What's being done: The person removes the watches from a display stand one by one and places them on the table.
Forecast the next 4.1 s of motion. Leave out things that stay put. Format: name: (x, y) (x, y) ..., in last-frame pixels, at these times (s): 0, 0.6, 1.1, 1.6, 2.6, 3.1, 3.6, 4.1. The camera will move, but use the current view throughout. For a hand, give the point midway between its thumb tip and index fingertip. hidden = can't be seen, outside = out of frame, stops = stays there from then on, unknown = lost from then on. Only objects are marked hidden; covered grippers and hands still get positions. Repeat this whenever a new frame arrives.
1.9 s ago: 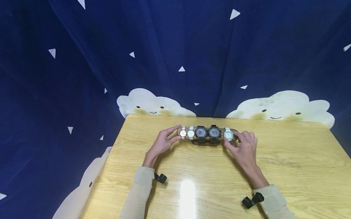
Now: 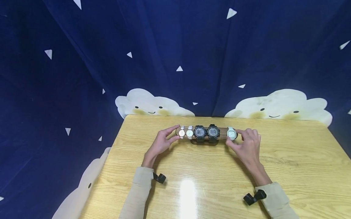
mint green digital watch: (231, 134) (234, 133) (235, 133) (236, 133) (244, 131) (245, 131) (247, 133) (248, 134)
right hand: (233, 135) (235, 134) (236, 134) (239, 134) (246, 132) (247, 131) (248, 133) (250, 134)

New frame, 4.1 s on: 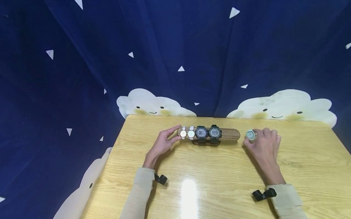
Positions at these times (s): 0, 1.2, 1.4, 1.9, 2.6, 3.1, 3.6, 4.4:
mint green digital watch: (251, 135) (251, 137) (252, 137) (254, 136) (256, 136) (257, 137) (263, 138) (263, 138)
right hand: (253, 135) (257, 138) (259, 141) (258, 140) (258, 141) (256, 135) (251, 132) (243, 133)

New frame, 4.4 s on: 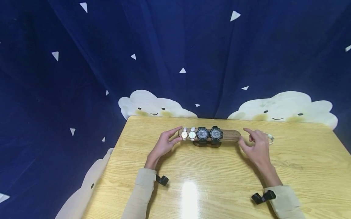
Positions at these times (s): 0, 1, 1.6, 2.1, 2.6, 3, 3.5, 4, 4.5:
right hand: (244, 134) (228, 138) (222, 139) (221, 138) stops

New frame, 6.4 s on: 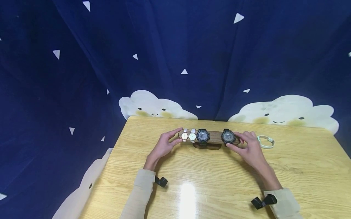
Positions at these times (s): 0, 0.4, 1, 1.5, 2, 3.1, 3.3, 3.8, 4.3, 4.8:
black digital sports watch: (228, 137) (231, 137) (236, 137) (242, 137) (253, 135) (284, 140) (287, 142) stops
right hand: (232, 141) (235, 141) (239, 141) (246, 140) (257, 138) (286, 142) (289, 143) stops

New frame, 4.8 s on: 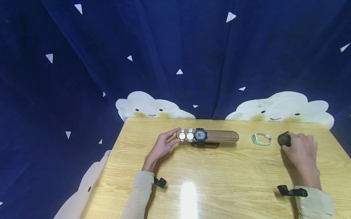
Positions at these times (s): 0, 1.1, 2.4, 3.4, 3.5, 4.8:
right hand: (288, 141) (264, 136) (229, 136) stops

